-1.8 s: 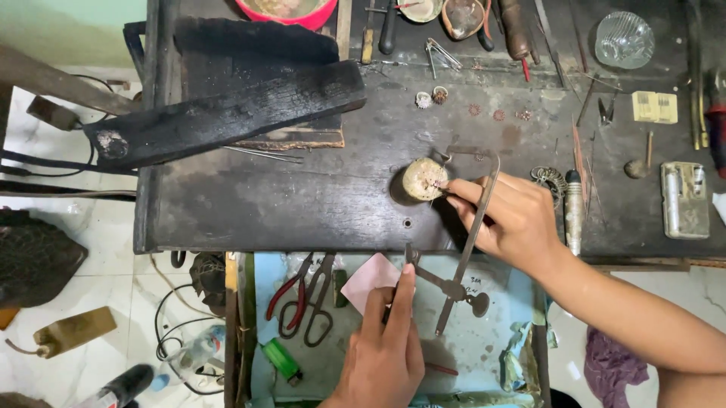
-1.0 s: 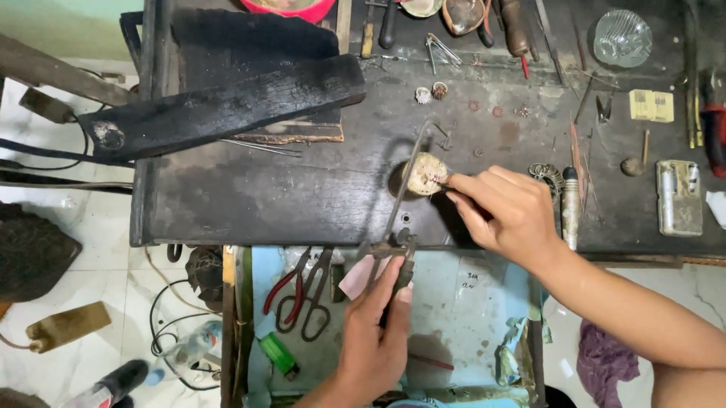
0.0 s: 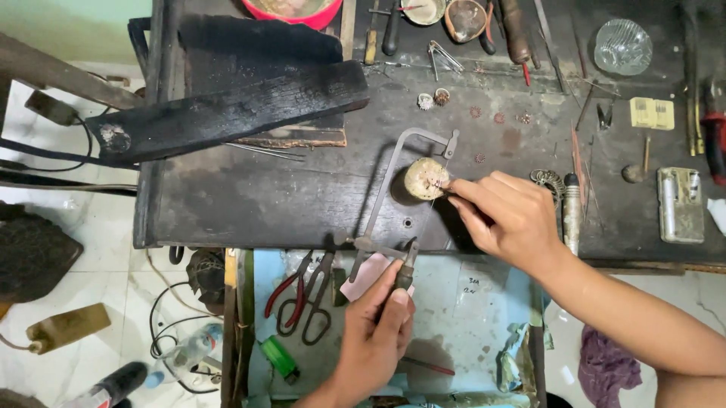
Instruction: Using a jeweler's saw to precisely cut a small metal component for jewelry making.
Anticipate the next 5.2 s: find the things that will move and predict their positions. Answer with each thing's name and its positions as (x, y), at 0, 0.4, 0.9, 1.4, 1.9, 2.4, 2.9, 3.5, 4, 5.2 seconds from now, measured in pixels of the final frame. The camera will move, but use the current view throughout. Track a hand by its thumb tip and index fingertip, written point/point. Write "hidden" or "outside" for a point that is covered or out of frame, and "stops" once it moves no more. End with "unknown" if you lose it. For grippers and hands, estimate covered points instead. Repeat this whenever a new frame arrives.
jeweler's saw: (371, 230) (372, 222) (372, 223) (351, 235) (287, 207) (329, 213) (313, 204) (322, 188) (327, 184) (347, 184)
small red-handled pliers: (468, 205) (469, 206) (469, 205) (468, 205) (498, 272) (499, 308) (496, 298) (482, 285) (483, 288) (481, 282)
small copper jewelry setting: (437, 184) (436, 182) (436, 183) (438, 185) (474, 262) (466, 301) (447, 280) (443, 264) (441, 259) (438, 258)
left hand: (401, 297)/(398, 257) (404, 286)/(399, 243) (404, 287)/(400, 244) (386, 302)/(389, 266) (407, 293)/(372, 241) (454, 307)/(426, 277) (446, 287)/(413, 240) (436, 273)/(409, 223) (435, 270)/(409, 216) (436, 262)/(417, 239)
right hand: (452, 196)/(455, 188) (451, 194)/(454, 188) (452, 194)/(453, 189) (454, 193)/(456, 189) (496, 275)/(499, 258) (492, 313)/(490, 292) (466, 303)/(464, 281) (455, 276)/(460, 264) (451, 278)/(459, 261) (453, 280)/(456, 268)

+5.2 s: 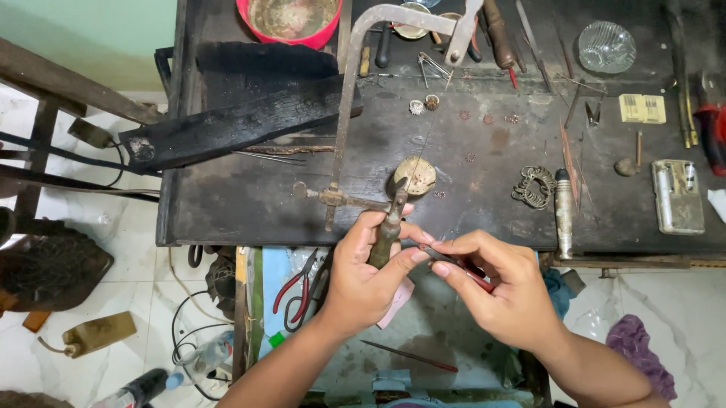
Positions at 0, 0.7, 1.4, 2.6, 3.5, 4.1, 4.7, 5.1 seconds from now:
jeweler's saw: (336, 181) (326, 191) (456, 231) (458, 223) (455, 224) (457, 219) (455, 221) (449, 241)
small red-handled pliers: (464, 269) (480, 217) (448, 195) stops
small copper jewelry setting: (422, 247) (447, 195) (425, 181) stops
left hand: (420, 250)/(401, 229) (377, 258)/(376, 223) (409, 270)/(409, 232) (416, 267)/(415, 227) (414, 266)/(413, 227) (417, 261)/(414, 221) (419, 263)/(413, 223) (411, 283)/(409, 242)
right hand: (438, 268)/(441, 257) (458, 208)/(458, 197) (441, 192)/(437, 185) (448, 191)/(433, 184) (450, 192)/(433, 184) (451, 190)/(436, 186) (454, 189)/(436, 186) (439, 194)/(435, 185)

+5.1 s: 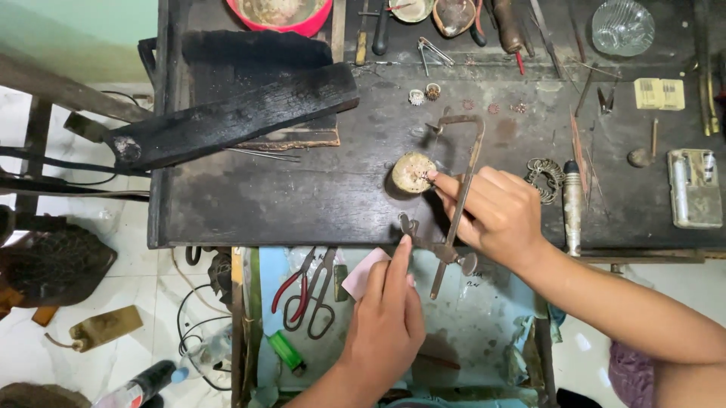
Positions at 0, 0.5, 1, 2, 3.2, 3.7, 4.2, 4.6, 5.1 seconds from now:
jeweler's saw: (450, 239) (456, 252) (455, 248) (457, 242) (448, 265) (461, 239) (460, 235) (453, 261) (453, 252)
left hand: (410, 283)/(408, 241) (406, 298)/(405, 252) (408, 291)/(405, 247) (409, 288)/(408, 241) (406, 310)/(403, 265) (412, 282)/(408, 241) (413, 279)/(409, 235) (407, 306)/(405, 260) (406, 294)/(404, 250)

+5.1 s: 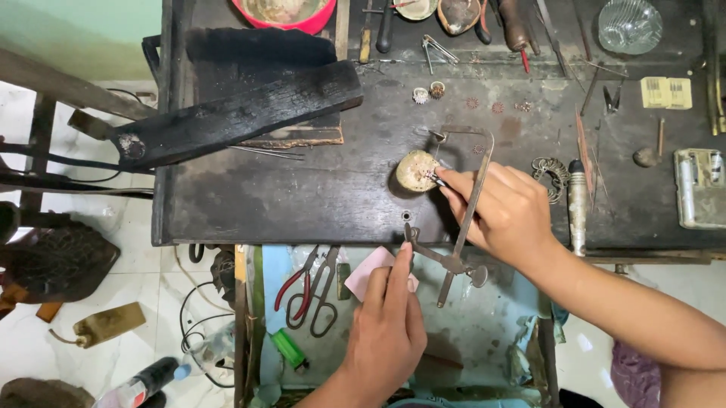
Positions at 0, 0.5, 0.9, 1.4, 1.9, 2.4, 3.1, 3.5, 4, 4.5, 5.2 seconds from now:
jeweler's saw: (457, 250) (462, 247) (460, 245) (447, 247) (410, 228) (376, 223) (363, 232) (362, 239) (264, 210) (279, 217) (288, 212)
small red-handled pliers: (448, 188) (448, 188) (448, 189) (445, 187) (446, 186) (444, 188) (447, 188) (448, 187) (469, 234) (451, 282) (479, 287)
small copper jewelry setting: (428, 173) (428, 173) (429, 173) (427, 172) (428, 172) (427, 174) (427, 173) (429, 173) (444, 218) (429, 281) (432, 283)
left hand: (410, 292)/(408, 249) (414, 293)/(410, 248) (415, 292)/(410, 246) (416, 294)/(407, 250) (409, 292)/(402, 256) (406, 280)/(400, 245) (397, 286)/(403, 253) (394, 293)/(395, 261) (391, 263)/(363, 230) (414, 281)/(391, 247) (419, 289)/(399, 251)
right hand: (443, 187)/(444, 175) (442, 186)/(444, 175) (442, 188)/(443, 174) (443, 187)/(447, 179) (444, 185)/(444, 174) (444, 184)/(444, 176) (444, 185)/(445, 176) (444, 185)/(444, 175) (466, 227)/(462, 211) (465, 286)/(453, 267) (468, 290)/(452, 272)

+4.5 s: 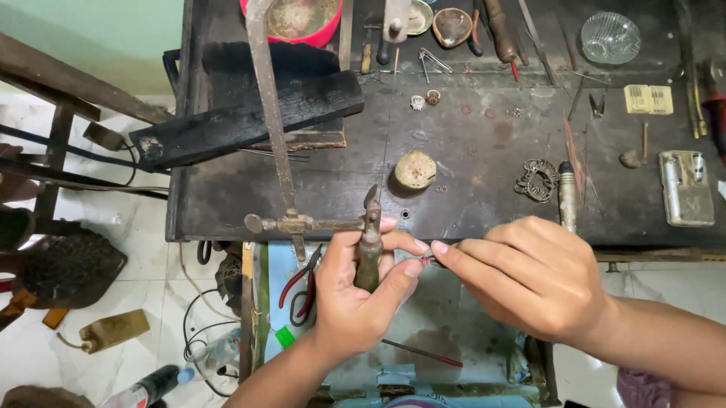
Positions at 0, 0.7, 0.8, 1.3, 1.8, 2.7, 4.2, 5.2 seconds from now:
jeweler's saw: (289, 204) (297, 199) (300, 194) (296, 197) (295, 202) (313, 183) (469, 229) (463, 250)
small red-handled pliers: (445, 261) (471, 265) (472, 266) (468, 267) (445, 273) (455, 243) (451, 191) (447, 188)
small copper jewelry setting: (425, 261) (428, 263) (427, 264) (422, 266) (417, 260) (418, 222) (427, 175) (426, 174)
left hand: (412, 264)/(391, 232) (417, 270)/(397, 235) (419, 272)/(397, 235) (414, 270)/(394, 235) (411, 265)/(388, 234) (404, 236)/(384, 202) (421, 287)/(415, 234) (414, 303)/(408, 251)
right hand: (458, 264)/(447, 247) (461, 268)/(446, 253) (459, 271)/(445, 255) (451, 268)/(439, 255) (435, 266)/(430, 253) (430, 236)/(431, 223) (441, 182)/(434, 174) (438, 182)/(433, 175)

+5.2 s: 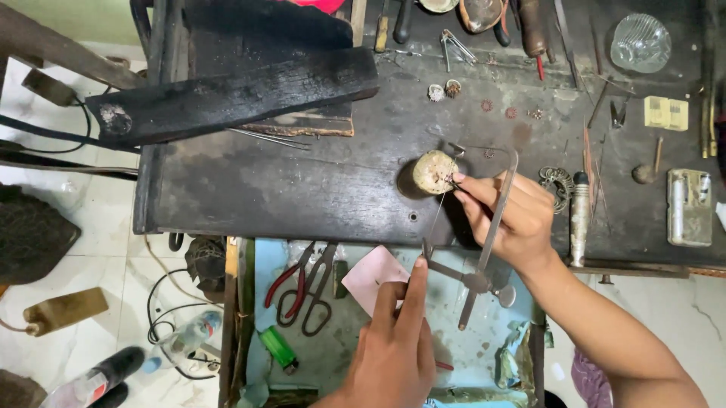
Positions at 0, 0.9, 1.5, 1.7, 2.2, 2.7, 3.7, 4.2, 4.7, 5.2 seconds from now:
jeweler's saw: (482, 265) (483, 267) (477, 272) (468, 282) (319, 195) (339, 202) (318, 196) (319, 196) (316, 198) (323, 192)
small red-handled pliers: (472, 197) (472, 197) (472, 197) (471, 195) (490, 282) (492, 296) (492, 287) (490, 284) (484, 278) (482, 274)
small copper jewelry setting: (449, 179) (449, 179) (448, 178) (448, 177) (466, 275) (470, 291) (446, 268) (442, 266) (437, 261) (435, 253)
left hand: (423, 319)/(422, 263) (421, 320)/(423, 264) (416, 323)/(421, 269) (410, 318)/(408, 274) (444, 287)/(417, 242) (464, 299)/(439, 254) (445, 278)/(416, 235) (438, 274)/(414, 236) (434, 267)/(411, 231) (431, 258)/(413, 224)
right hand: (462, 189)/(457, 180) (461, 190)/(459, 181) (460, 192)/(459, 181) (456, 194)/(466, 189) (492, 284)/(487, 263) (499, 290)/(491, 278) (462, 290)/(458, 266) (458, 290)/(456, 265) (454, 280)/(451, 267) (453, 272)/(449, 260)

